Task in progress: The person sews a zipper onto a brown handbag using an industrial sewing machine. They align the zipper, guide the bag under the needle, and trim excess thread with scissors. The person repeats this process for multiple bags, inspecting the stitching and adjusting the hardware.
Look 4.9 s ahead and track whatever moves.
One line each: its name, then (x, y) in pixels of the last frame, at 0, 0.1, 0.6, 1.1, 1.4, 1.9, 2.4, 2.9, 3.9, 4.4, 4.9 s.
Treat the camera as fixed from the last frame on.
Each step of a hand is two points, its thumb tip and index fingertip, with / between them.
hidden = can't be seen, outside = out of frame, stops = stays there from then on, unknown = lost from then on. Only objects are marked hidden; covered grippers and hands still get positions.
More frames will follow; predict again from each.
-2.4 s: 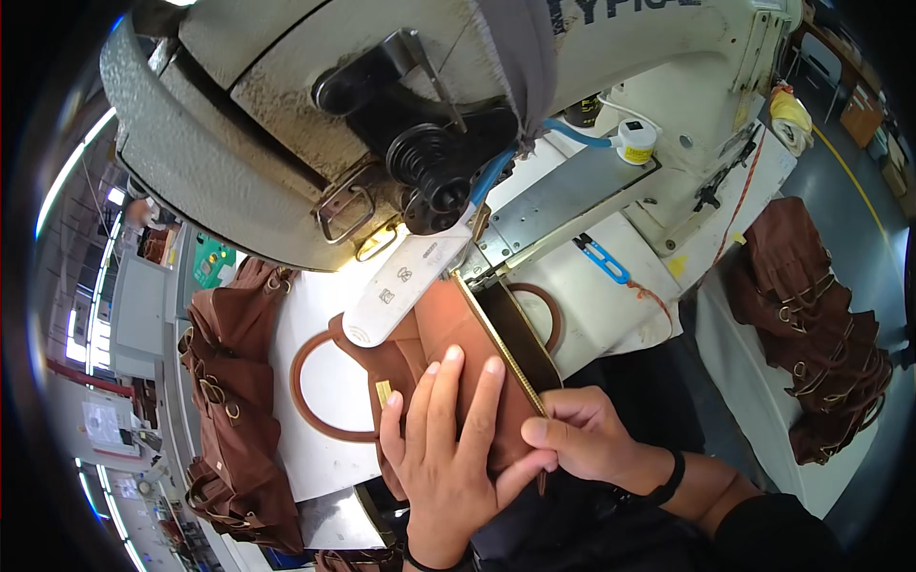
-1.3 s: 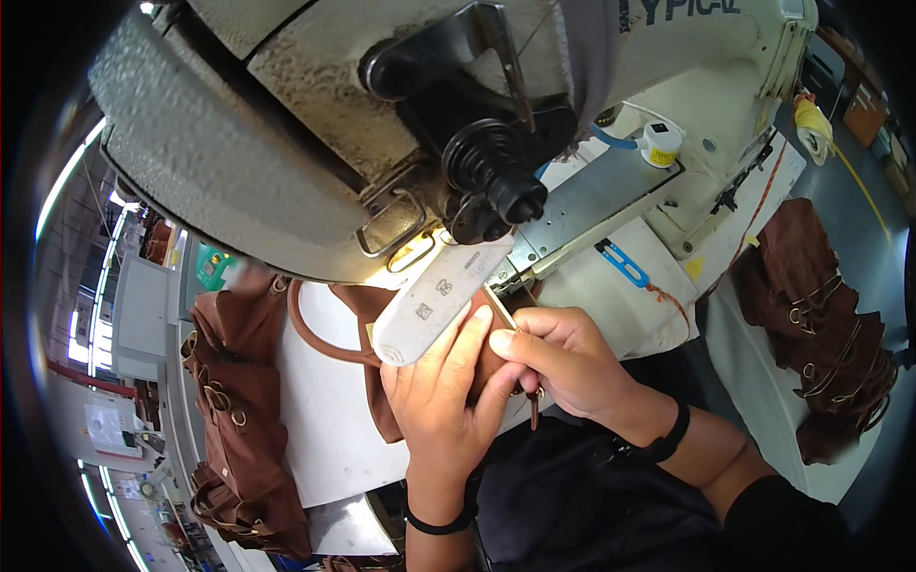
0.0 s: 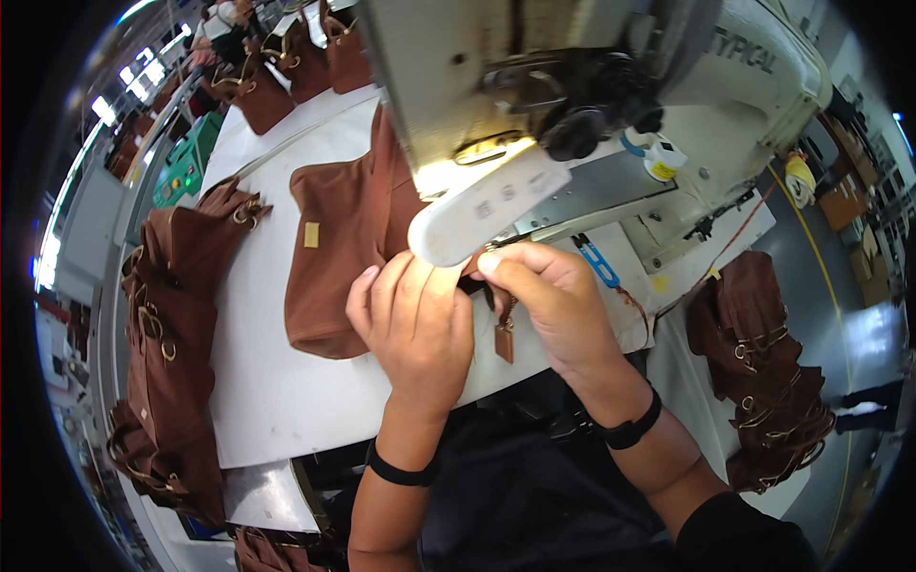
brown handbag with zipper: (358, 250) (359, 251) (358, 270) (345, 264) (347, 263) (348, 258) (350, 260) (373, 268) (380, 330) (442, 379) (439, 381)
left hand: (446, 287)/(455, 254) (444, 288)/(460, 265) (449, 279)/(459, 264) (433, 261)/(436, 249) (435, 257)/(438, 245) (439, 257)/(444, 244) (444, 252)/(446, 236) (442, 246)/(446, 230) (443, 222)/(447, 213) (438, 239)/(442, 245) (423, 245)/(431, 263)
right hand: (490, 260)/(478, 275) (489, 262)/(477, 279) (483, 266)/(469, 282) (484, 265)/(475, 275) (496, 274)/(501, 282) (531, 243)/(528, 247) (498, 216)/(496, 243) (491, 212)/(481, 225) (536, 270)/(515, 247) (532, 234)/(521, 224) (588, 254)/(608, 215)

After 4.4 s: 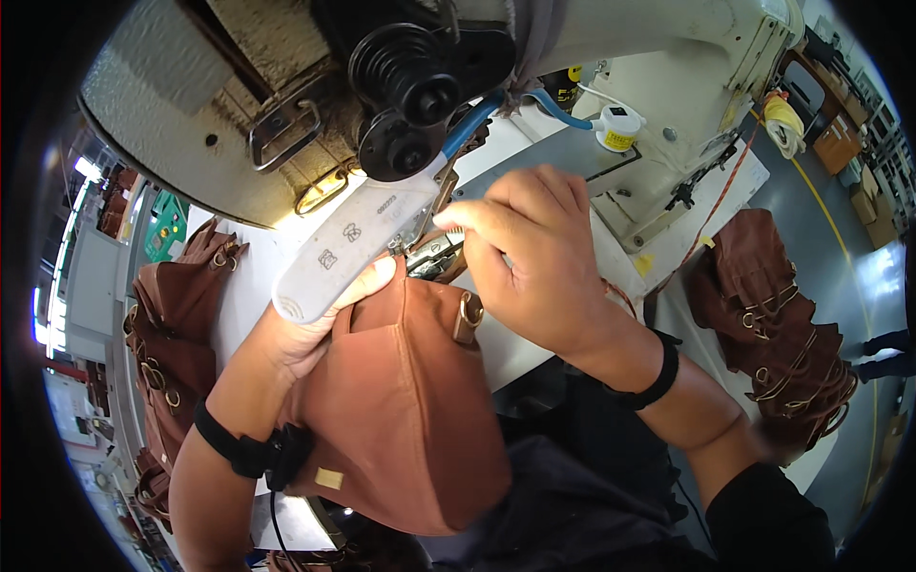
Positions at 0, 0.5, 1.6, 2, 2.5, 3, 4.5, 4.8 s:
brown handbag with zipper: (401, 400) (412, 398) (459, 409) (446, 405) (437, 397) (435, 393) (439, 386) (444, 381)
left hand: (380, 259)/(388, 263) (373, 266)/(389, 280) (395, 311)/(389, 293) (412, 306)/(389, 303) (424, 295)/(409, 284) (430, 297)/(419, 233) (417, 274)/(401, 270) (424, 274)/(407, 267)
right hand: (472, 237)/(454, 230) (532, 250)/(548, 202) (441, 320)/(407, 297) (453, 313)/(423, 296) (454, 297)/(423, 286) (461, 279)/(477, 259) (470, 227)/(484, 189) (494, 183)/(508, 190)

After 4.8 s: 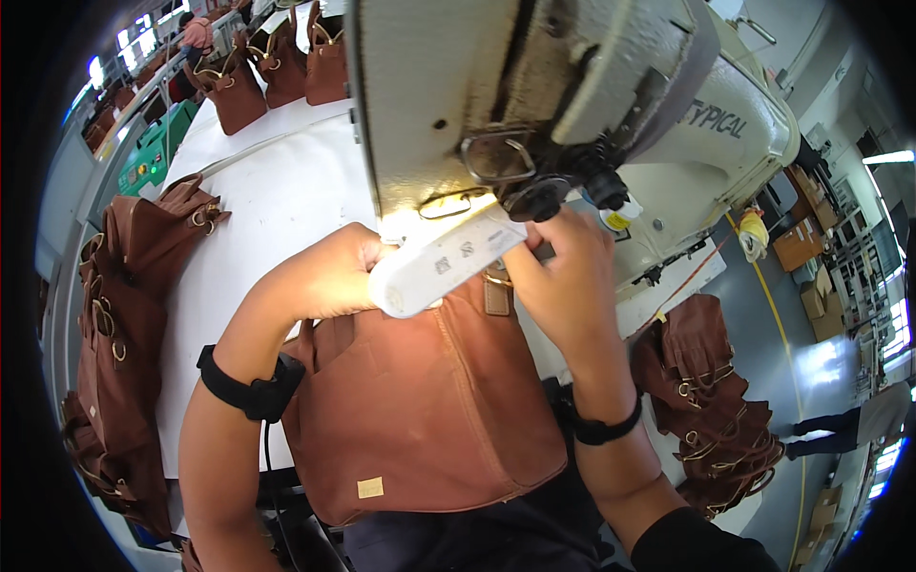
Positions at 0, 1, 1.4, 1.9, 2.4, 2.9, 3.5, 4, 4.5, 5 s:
brown handbag with zipper: (422, 398) (424, 401) (429, 397) (427, 398) (423, 401) (432, 392) (404, 409) (396, 407) (407, 393) (411, 394)
left hand: (421, 296)/(401, 284) (419, 313)/(435, 233) (430, 309)/(440, 229) (431, 299)/(416, 237) (406, 301)/(416, 238) (419, 288)/(393, 266) (322, 296)/(330, 281) (336, 303)/(328, 280) (392, 298)/(387, 267) (416, 283)/(408, 268)
right hand: (509, 231)/(519, 241) (504, 267)/(445, 246) (468, 279)/(489, 271) (446, 275)/(469, 267) (447, 273)/(472, 270) (457, 271)/(480, 264) (807, 232)/(822, 211) (793, 262)/(815, 232) (758, 79)/(763, 91) (796, 156)/(779, 159)

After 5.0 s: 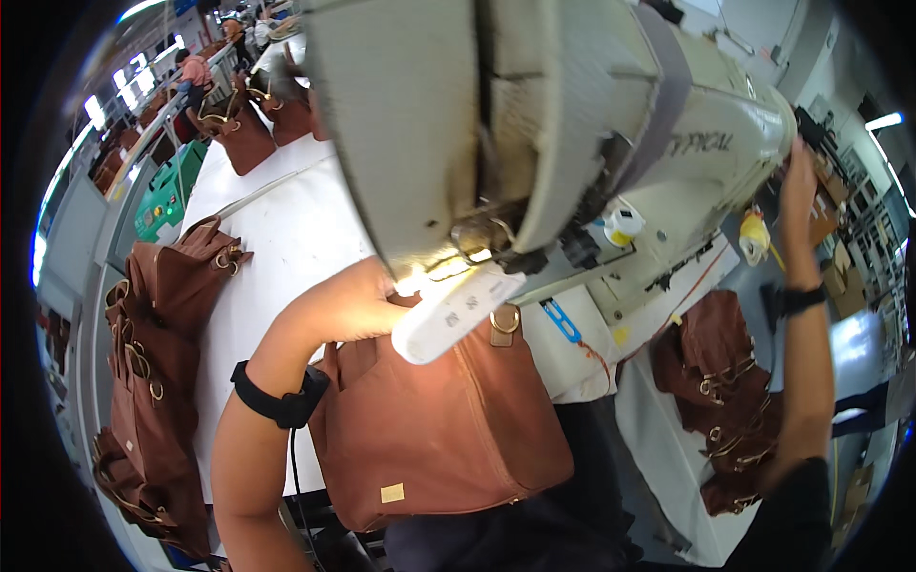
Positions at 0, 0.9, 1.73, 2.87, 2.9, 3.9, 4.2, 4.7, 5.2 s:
brown handbag with zipper: (437, 415) (443, 415) (436, 420) (426, 409) (417, 409) (377, 332) (367, 333) (380, 359) (377, 353)
left hand: (433, 313)/(425, 298) (432, 332)/(437, 247) (416, 323)/(428, 278) (426, 527)/(357, 501) (428, 518)/(361, 494) (417, 374)/(420, 321) (414, 374)/(416, 323) (421, 377)/(421, 326) (418, 381)/(423, 323)
right hand: (795, 139)/(780, 144) (794, 132)/(778, 130) (792, 139)/(769, 133) (764, 121)/(752, 118) (764, 122)/(751, 118) (434, 354)/(433, 308) (426, 366)/(422, 344) (464, 331)/(461, 389) (450, 387)/(456, 386)

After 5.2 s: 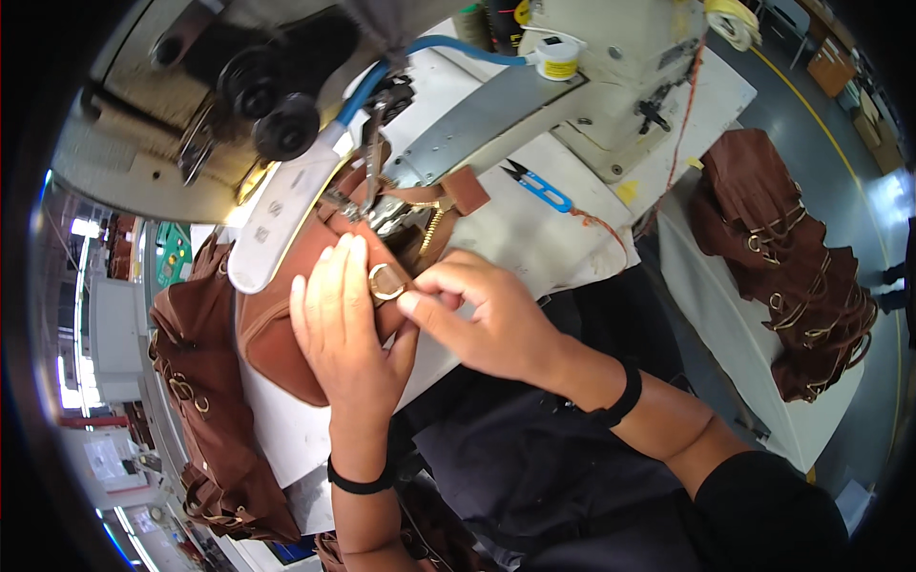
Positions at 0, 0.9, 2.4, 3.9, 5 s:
brown handbag with zipper: (326, 293) (312, 286) (306, 306) (313, 322) (314, 308)
left hand: (391, 307)/(358, 246) (371, 309)/(355, 252) (380, 301)/(348, 249) (404, 303)/(383, 255) (389, 267)/(366, 261)
right hand: (408, 304)/(422, 301) (408, 314)/(401, 322) (426, 297)/(404, 257) (424, 275)/(382, 253) (409, 266)/(396, 268)

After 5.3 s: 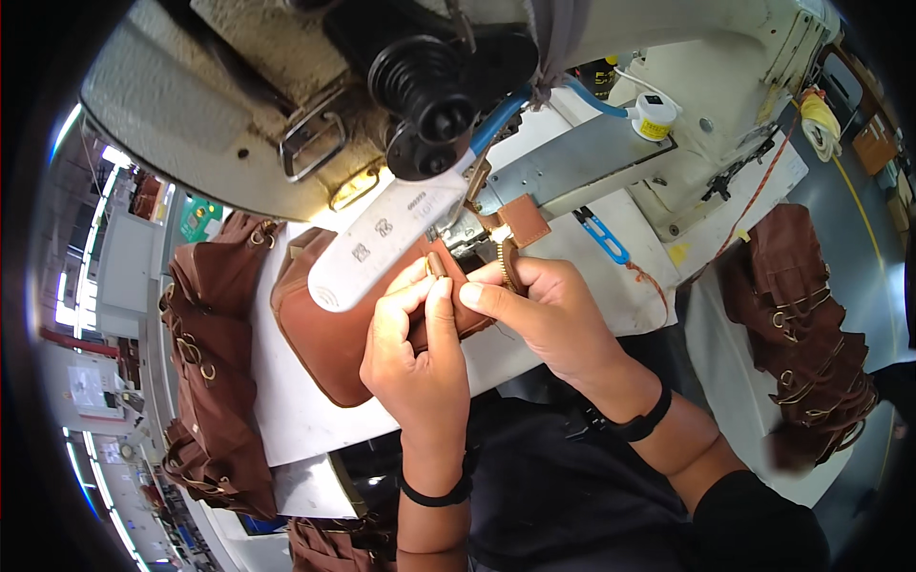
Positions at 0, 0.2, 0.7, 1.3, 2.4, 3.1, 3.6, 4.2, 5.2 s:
brown handbag with zipper: (365, 315) (362, 311) (355, 307) (356, 287) (354, 283) (346, 255) (345, 247) (339, 251) (333, 258)
left hand: (443, 289)/(432, 285) (434, 284)/(425, 281) (421, 266)/(418, 260) (415, 284)/(408, 252) (432, 317)/(431, 263) (433, 302)/(441, 257) (438, 300)/(440, 261) (433, 299)/(442, 258) (428, 293)/(441, 256)
right hand: (472, 292)/(459, 301) (467, 287)/(456, 299) (465, 285)/(458, 295) (483, 287)/(462, 273) (471, 265)/(444, 262) (522, 228)/(515, 208) (493, 218)/(478, 199) (472, 232)/(475, 218) (471, 227)/(474, 223)

